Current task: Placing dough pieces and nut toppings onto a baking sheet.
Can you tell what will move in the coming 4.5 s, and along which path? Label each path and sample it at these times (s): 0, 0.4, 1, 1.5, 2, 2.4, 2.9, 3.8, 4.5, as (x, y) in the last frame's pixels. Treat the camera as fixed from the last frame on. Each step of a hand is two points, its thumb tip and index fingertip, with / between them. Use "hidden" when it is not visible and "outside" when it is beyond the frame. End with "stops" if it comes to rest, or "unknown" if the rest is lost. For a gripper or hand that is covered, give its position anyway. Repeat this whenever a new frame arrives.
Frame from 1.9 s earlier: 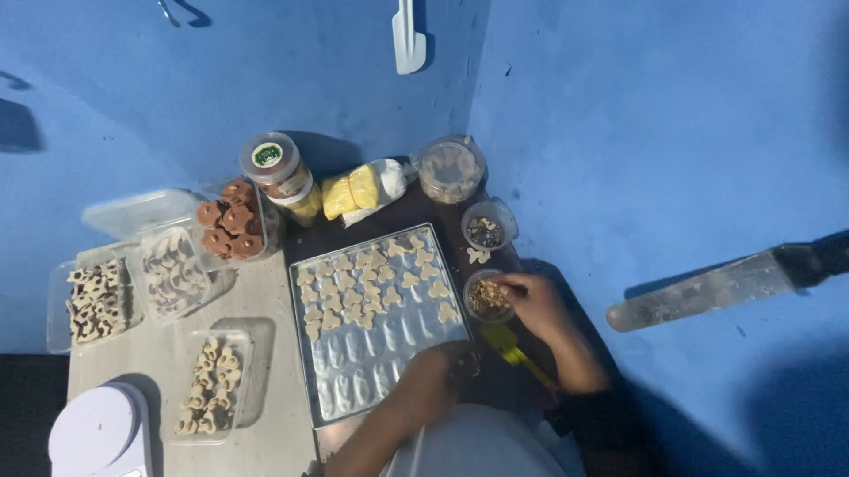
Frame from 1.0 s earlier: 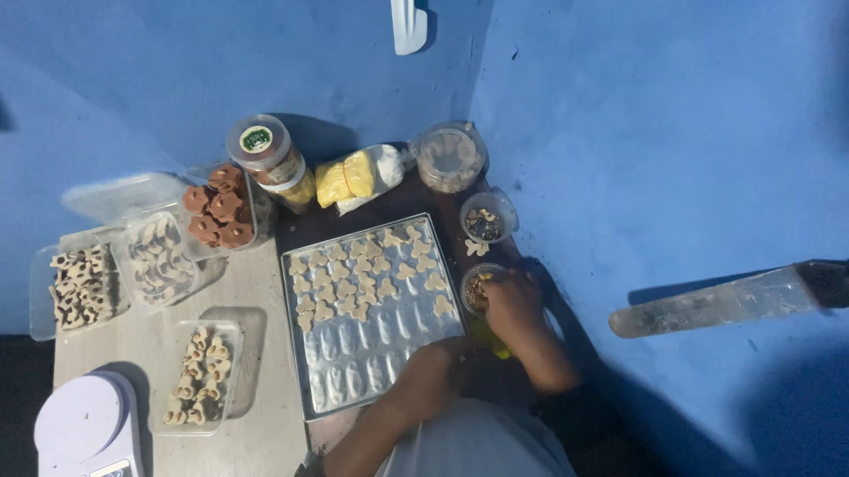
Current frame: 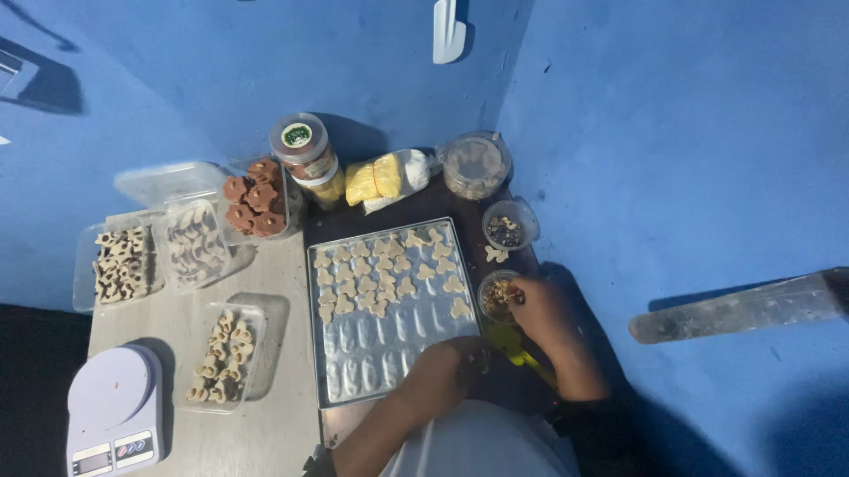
left hand: (473, 365)/(492, 348) (453, 369)/(463, 354) (395, 365)/(394, 333) (378, 366)/(383, 341) (369, 367)/(375, 343) (371, 374)/(376, 349) (371, 379)/(381, 350) (377, 381)/(386, 354) (458, 397)/(477, 359)
right hand: (511, 299)/(509, 288) (456, 296)/(454, 290) (402, 289)/(400, 283) (404, 292)/(399, 286) (405, 295)/(400, 292) (405, 290)/(401, 282) (408, 287)/(409, 283) (411, 289)/(412, 283) (495, 310)/(500, 295)

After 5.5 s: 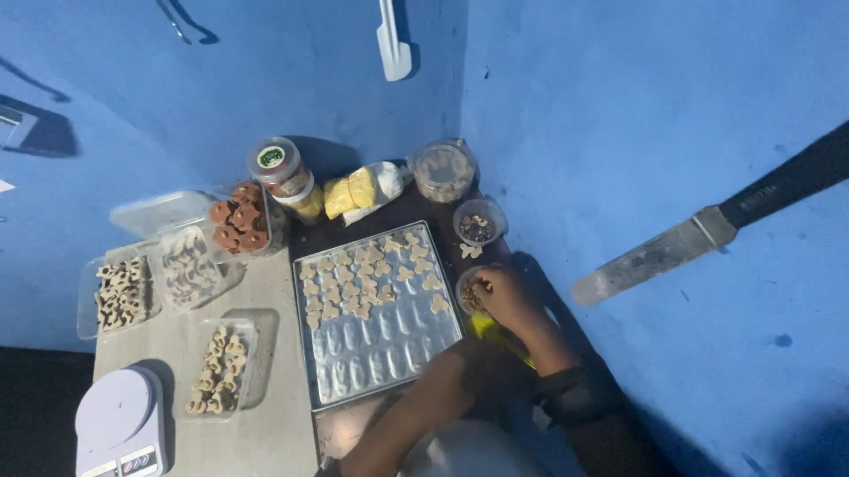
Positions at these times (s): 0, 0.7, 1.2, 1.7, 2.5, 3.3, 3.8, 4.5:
yellow plastic spatula: (496, 335) (496, 335) (496, 335) (496, 335) (496, 335) (496, 335) (496, 335) (446, 291)
left hand: (486, 368)/(499, 351) (384, 363)/(390, 337) (334, 368)/(341, 345) (328, 370)/(334, 347) (336, 374)/(342, 350) (422, 377)/(438, 355) (500, 384)/(514, 359) (409, 329)/(416, 321)
right hand: (474, 286)/(475, 278) (380, 286)/(377, 281) (370, 286)/(369, 280) (375, 286)/(369, 286) (376, 288)/(375, 283) (459, 321)/(458, 315) (532, 386)/(530, 371) (482, 313)/(476, 299)

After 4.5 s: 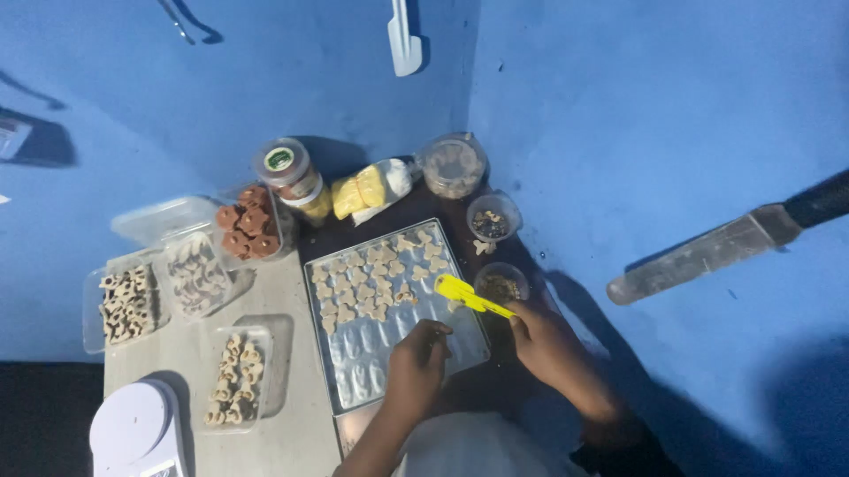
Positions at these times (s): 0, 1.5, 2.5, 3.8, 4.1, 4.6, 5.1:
yellow plastic spatula: (470, 297) (364, 346) (250, 352) (318, 344) (483, 363) (507, 341) (501, 342)
three-lobed dough piece: (405, 294) (353, 353) (260, 363) hidden hidden hidden hidden
left hand: (440, 340)/(446, 332) (289, 425)/(298, 414) (244, 420)/(236, 392) (326, 407)/(326, 360) (418, 400)/(428, 369) (490, 390)/(502, 368) (463, 360)/(473, 337)
right hand: (511, 319)/(504, 305) (392, 335)/(387, 332) (279, 324)/(276, 323) (369, 344)/(366, 333) (511, 385)/(517, 375) (510, 334)/(511, 318) (484, 289)/(484, 284)

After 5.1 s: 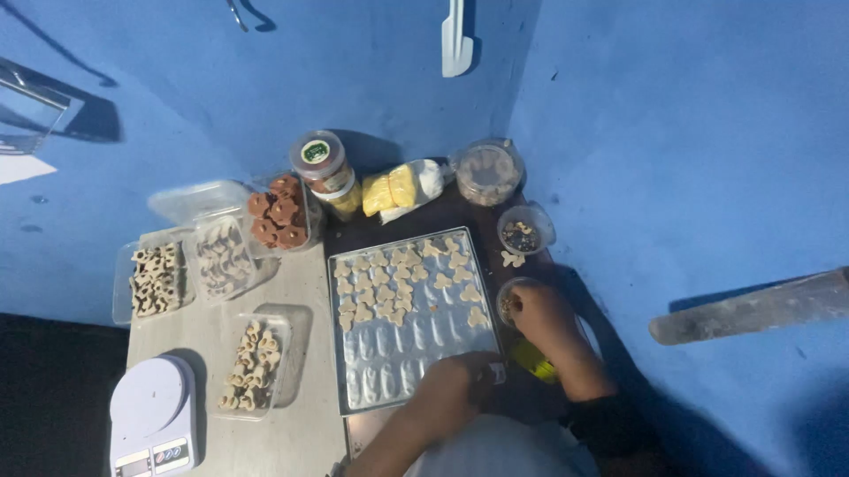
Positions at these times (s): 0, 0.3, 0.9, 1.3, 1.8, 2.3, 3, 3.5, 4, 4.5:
left hand: (487, 380)/(499, 357) (479, 366)/(487, 348) (472, 373)/(482, 353) (470, 379)/(481, 355) (470, 376)/(480, 356) (440, 342)/(446, 310) (432, 337)/(438, 328) (433, 341)/(438, 332) (427, 334)/(435, 329) (426, 331)/(427, 324)
right hand: (512, 304)/(513, 299) (514, 306)/(510, 295) (517, 306)/(518, 295) (521, 315)/(511, 308) (522, 312)/(520, 300) (506, 312)/(505, 301) (468, 333)/(469, 328) (477, 324)/(477, 318) (466, 341)/(465, 331) (471, 331)/(464, 329)

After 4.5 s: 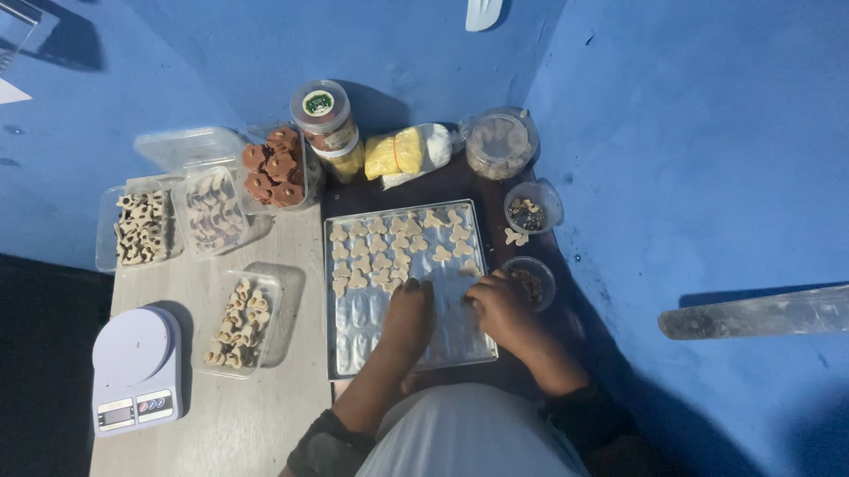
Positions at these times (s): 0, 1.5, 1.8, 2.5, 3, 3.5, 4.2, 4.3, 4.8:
left hand: (426, 301)/(428, 294) (449, 300)/(456, 299) (462, 305)/(456, 302) (450, 300)/(451, 299) (453, 300)/(444, 293) (447, 299)/(442, 294) (445, 301)/(441, 299) (441, 300)/(443, 298) (438, 315)/(435, 300)

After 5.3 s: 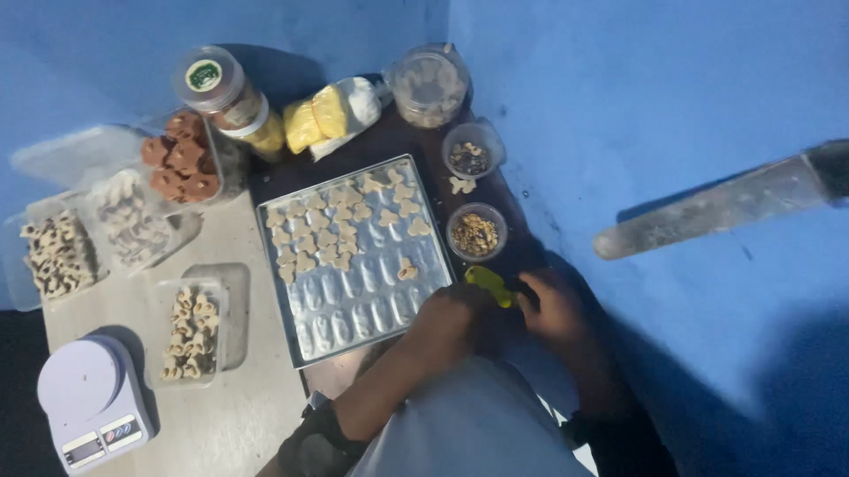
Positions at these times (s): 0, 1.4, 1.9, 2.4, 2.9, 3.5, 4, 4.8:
yellow plastic spatula: (496, 288) (445, 253) (445, 269) (413, 251) (320, 301) (215, 294) (169, 307) (153, 307)
three-lobed dough piece: (407, 269) (407, 269) (407, 269) (396, 265) (316, 299) (222, 306) hidden hidden
left hand: (475, 328)/(492, 304) (396, 351)/(399, 344) (337, 365)/(342, 360) (303, 370)/(309, 362) (260, 403)/(269, 394) (165, 387)/(170, 360) (144, 371)/(128, 329) (161, 363)/(144, 337)
right hand: (517, 293)/(521, 276) (470, 263)/(468, 250) (477, 264)/(484, 270) (438, 232)/(444, 230) (341, 289)/(354, 291) (231, 269)/(241, 263) (177, 276)/(182, 268) (155, 280)/(161, 272)

